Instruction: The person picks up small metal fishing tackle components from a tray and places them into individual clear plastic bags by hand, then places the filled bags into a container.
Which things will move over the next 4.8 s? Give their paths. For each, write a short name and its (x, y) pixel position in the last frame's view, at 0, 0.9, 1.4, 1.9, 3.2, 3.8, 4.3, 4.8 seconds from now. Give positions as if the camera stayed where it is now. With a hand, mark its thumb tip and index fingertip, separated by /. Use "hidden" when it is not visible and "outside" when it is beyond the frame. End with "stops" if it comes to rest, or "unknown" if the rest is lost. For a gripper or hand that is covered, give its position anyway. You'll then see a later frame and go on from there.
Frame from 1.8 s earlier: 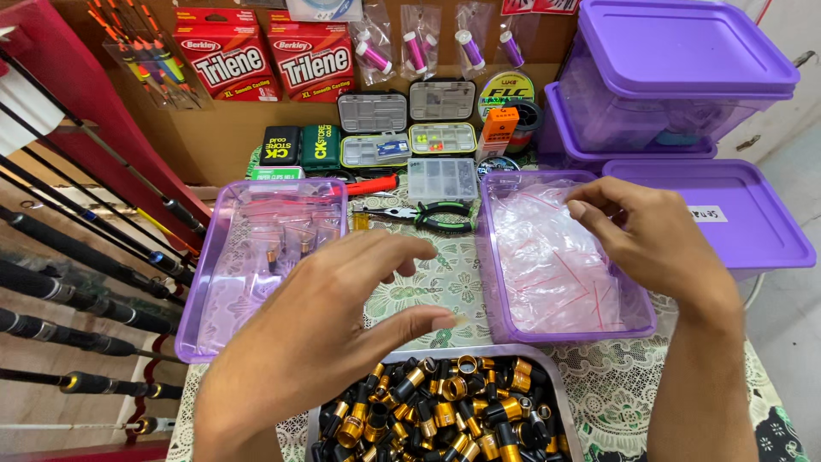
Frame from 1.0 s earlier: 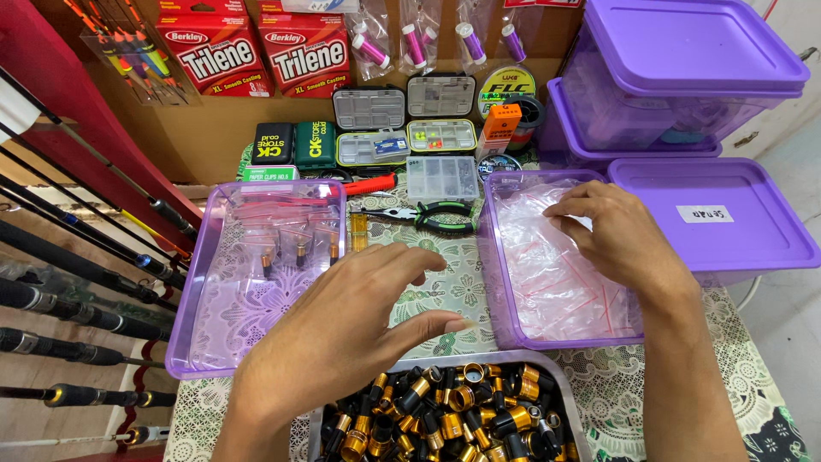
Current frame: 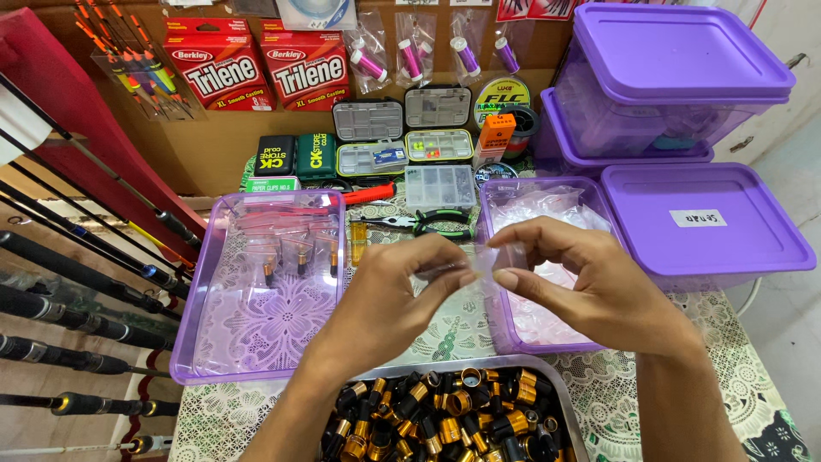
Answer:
small clear zip bag: (462, 267) (464, 263) (455, 267) (471, 268) (422, 251) (439, 249) (462, 280) (472, 282)
gold and black metal cap: hidden hidden hidden hidden hidden (461, 399) (530, 270) hidden
left hand: (475, 278)/(470, 277) (471, 281)/(457, 278) (487, 315)/(473, 227) (492, 292)/(485, 235) (458, 265)/(456, 228) (455, 256)/(480, 243) (482, 300)/(506, 280) (481, 300)/(512, 280)
right hand: (501, 276)/(488, 250) (497, 273)/(486, 262) (485, 279)/(488, 269) (478, 287)/(472, 285) (480, 417)/(459, 383) (468, 413)/(453, 393) (536, 296)/(525, 250) (520, 296)/(510, 266)

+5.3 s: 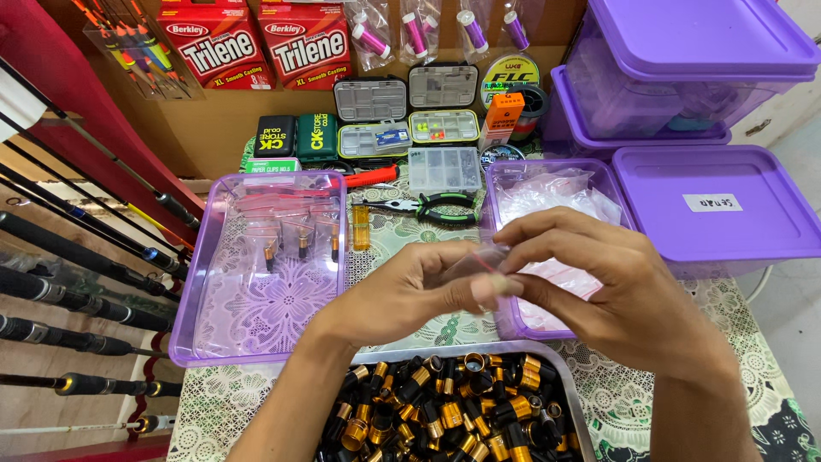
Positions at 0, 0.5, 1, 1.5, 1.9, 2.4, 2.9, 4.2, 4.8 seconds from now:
small clear zip bag: (480, 269) (479, 264) (486, 268) (489, 267) (485, 277) (474, 284) (410, 264) (324, 236) (319, 240)
gold and black metal cap: hidden hidden (475, 288) (484, 284) (478, 297) (465, 305) (399, 281) (326, 259) hidden
left hand: (491, 287)/(523, 268) (501, 287)/(504, 256) (485, 253)/(493, 251) (491, 254)/(501, 247) (494, 262)/(501, 264) (471, 270)/(463, 279) (400, 253)/(406, 243) (295, 226)/(316, 222) (321, 285)/(334, 283)
right hand: (506, 292)/(501, 275) (514, 276)/(511, 265) (518, 269)/(520, 247) (507, 265)/(506, 257) (508, 274)/(513, 268) (505, 270)/(517, 269) (521, 267)/(523, 256) (527, 266)/(528, 261) (565, 250)/(564, 244)

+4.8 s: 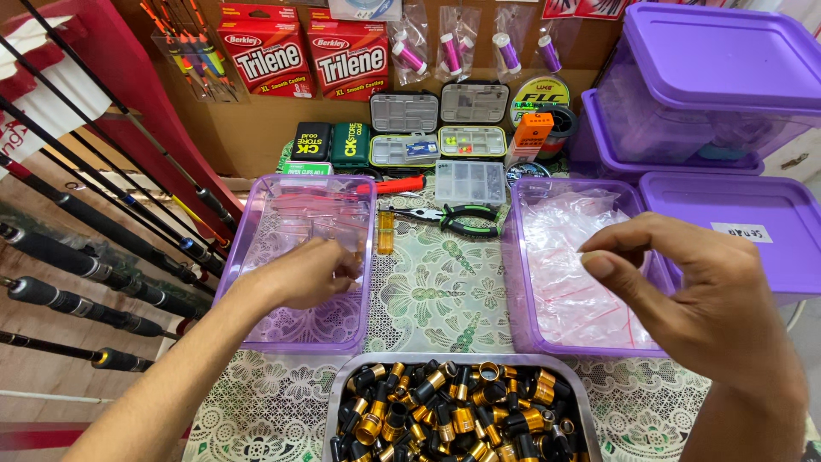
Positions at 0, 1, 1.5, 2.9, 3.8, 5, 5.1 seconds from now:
small clear zip bag: hidden hidden (581, 230) (514, 256) (455, 237) (472, 261) (479, 262)
gold and black metal cap: hidden hidden hidden hidden hidden (533, 335) (553, 300)
left hand: (348, 283)/(359, 283) (418, 268)/(388, 282) (497, 287)/(490, 254) (497, 254)/(487, 277) (491, 257)/(482, 202) (503, 281)/(503, 225) (507, 287)/(508, 229)
right hand: (591, 264)/(591, 259) (590, 294)/(598, 262) (611, 232)/(604, 220) (583, 238)/(548, 250) (532, 287)/(540, 260) (522, 370)/(508, 341) (541, 327)/(531, 293)

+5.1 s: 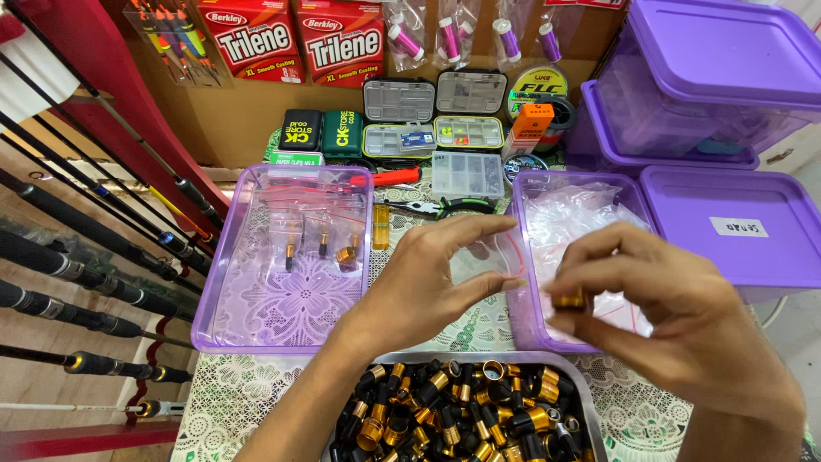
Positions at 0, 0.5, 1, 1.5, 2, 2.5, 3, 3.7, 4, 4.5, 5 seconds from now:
small clear zip bag: (488, 259) (502, 271) (509, 270) (517, 278) (528, 271) (531, 269) (534, 264) (530, 276) (521, 266) (509, 267) (350, 232)
gold and black metal cap: (570, 300) (549, 259) (520, 269) (505, 306) (514, 297) (524, 288) (523, 283) (523, 293) (508, 277) (495, 281) (346, 249)
left hand: (519, 285)/(518, 224) (533, 301)/(539, 239) (536, 300)/(537, 234) (528, 280)/(562, 260) (542, 306)/(550, 297) (531, 260)/(537, 263) (523, 254)/(526, 254) (530, 259)/(535, 258) (508, 246)/(518, 248) (493, 268)/(496, 258) (337, 222)/(334, 229)
right hand: (556, 328)/(546, 292) (552, 285)/(549, 238) (556, 272)/(547, 256) (550, 280)/(534, 251) (554, 273)/(554, 266) (556, 269)/(554, 254) (558, 266)/(565, 245) (542, 271)/(546, 272) (546, 269)/(558, 271) (550, 278)/(557, 276) (578, 272)/(581, 268)

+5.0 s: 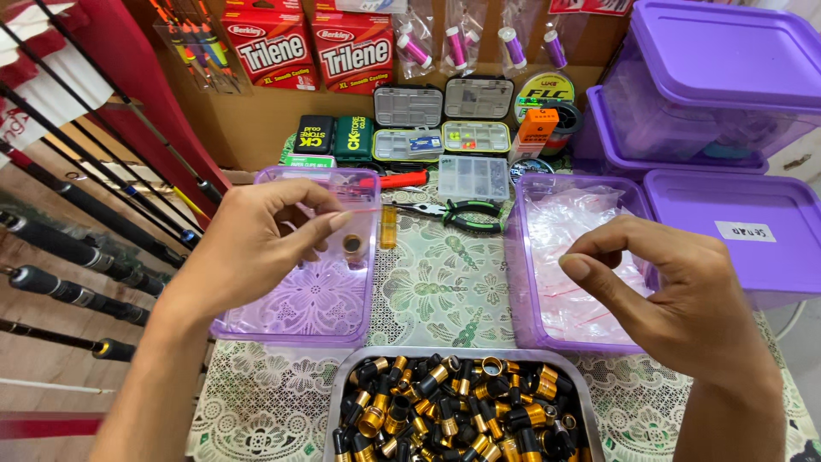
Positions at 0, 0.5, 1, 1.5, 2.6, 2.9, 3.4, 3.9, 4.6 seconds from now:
small clear zip bag: (355, 228) (330, 233) stops
gold and black metal cap: (351, 244) (327, 255) (324, 259) (326, 254) stops
small clear zip bag: hidden hidden hidden hidden hidden (604, 229) (526, 270) (491, 246) (505, 250)
left hand: (344, 220)/(341, 227) (310, 234)/(308, 247) (314, 236)/(305, 214) (316, 272)/(306, 284) (481, 295)/(470, 268) (484, 287)/(476, 259) (539, 292)/(525, 297) (522, 277)/(507, 207) (516, 267)/(501, 263)
right hand: (569, 269)/(574, 266) (557, 266)/(563, 268) (557, 266)/(561, 271) (590, 260)/(590, 261) (592, 260)/(587, 244) (625, 221)/(609, 204) (556, 271)/(541, 241) (539, 257)/(538, 247) (555, 261)/(530, 256)

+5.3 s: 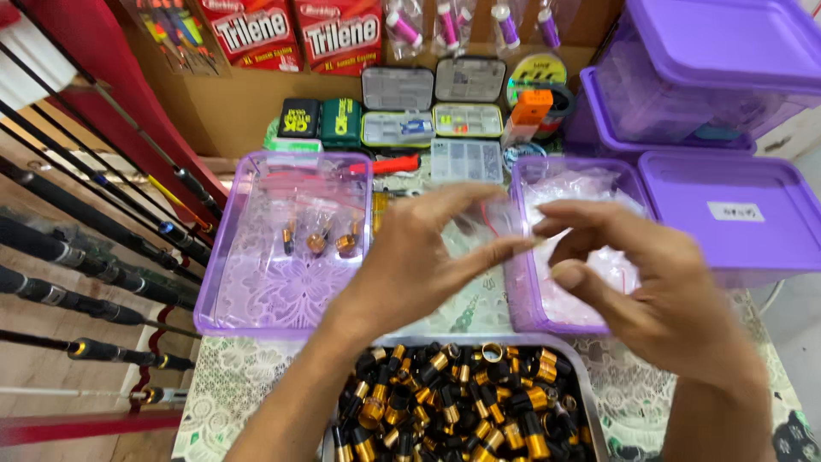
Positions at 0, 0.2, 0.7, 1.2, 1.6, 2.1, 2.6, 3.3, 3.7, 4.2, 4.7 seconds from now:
small clear zip bag: (480, 223) (468, 209) (504, 248) (510, 272) (518, 284) (509, 277) (523, 256) (534, 257) (538, 256) stops
gold and black metal cap: hidden hidden hidden (584, 314) (537, 250) (488, 293) (521, 270) (526, 277) (531, 276) (535, 275) (540, 273)
left hand: (523, 254)/(507, 190) (512, 242)/(496, 186) (520, 274)/(536, 240) (508, 251)/(542, 268) (515, 263)/(507, 302) (517, 246)/(525, 296) (546, 288)/(545, 288) (537, 242)/(534, 243) (539, 243)/(535, 245) (535, 238)/(539, 237) (544, 240)/(549, 245)
right hand: (555, 278)/(541, 211) (533, 360)/(528, 317) outside/(464, 456) (581, 344)/(567, 291) (545, 271)/(552, 229) (538, 295)/(531, 253) (559, 271)/(555, 249) (567, 261)/(563, 223) (566, 260)/(566, 225) (565, 256)/(566, 257) (547, 255)/(547, 250)

